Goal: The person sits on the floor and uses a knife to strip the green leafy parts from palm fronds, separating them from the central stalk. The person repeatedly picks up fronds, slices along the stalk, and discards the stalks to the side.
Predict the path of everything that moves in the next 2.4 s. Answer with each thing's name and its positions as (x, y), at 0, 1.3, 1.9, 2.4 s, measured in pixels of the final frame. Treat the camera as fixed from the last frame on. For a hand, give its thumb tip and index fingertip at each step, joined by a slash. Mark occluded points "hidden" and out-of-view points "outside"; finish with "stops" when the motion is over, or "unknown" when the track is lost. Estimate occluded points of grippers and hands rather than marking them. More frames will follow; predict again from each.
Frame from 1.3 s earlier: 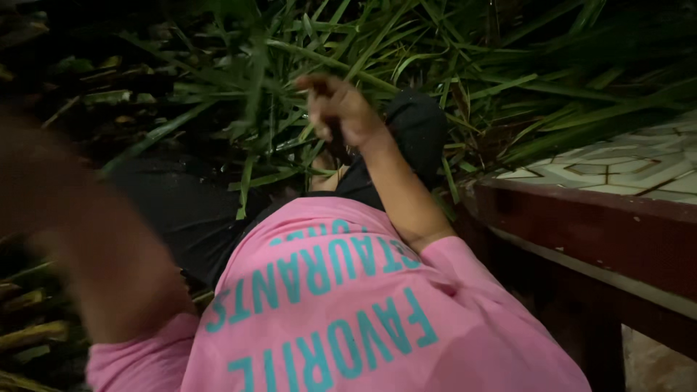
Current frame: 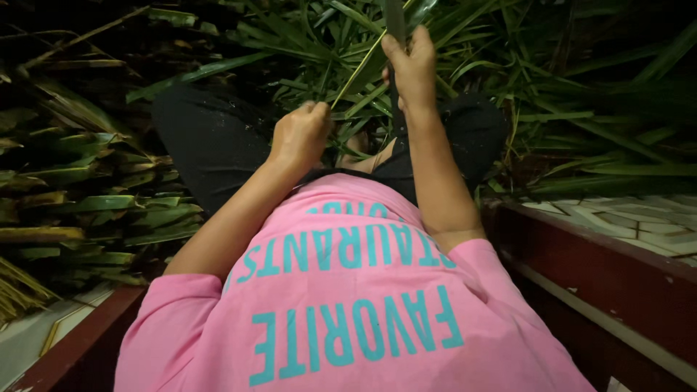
knife with black handle: (396, 63) (353, 98) (367, 94) (366, 90)
long green palm leaf: (376, 52) (333, 41) (371, 50) (355, 49)
left hand: (331, 126)/(323, 111) (292, 88)/(288, 93) (324, 107)/(322, 114) (308, 109)/(310, 108)
right hand: (386, 39)/(394, 35) (354, 102)/(349, 69) (355, 85)/(361, 85) (349, 85)/(349, 69)

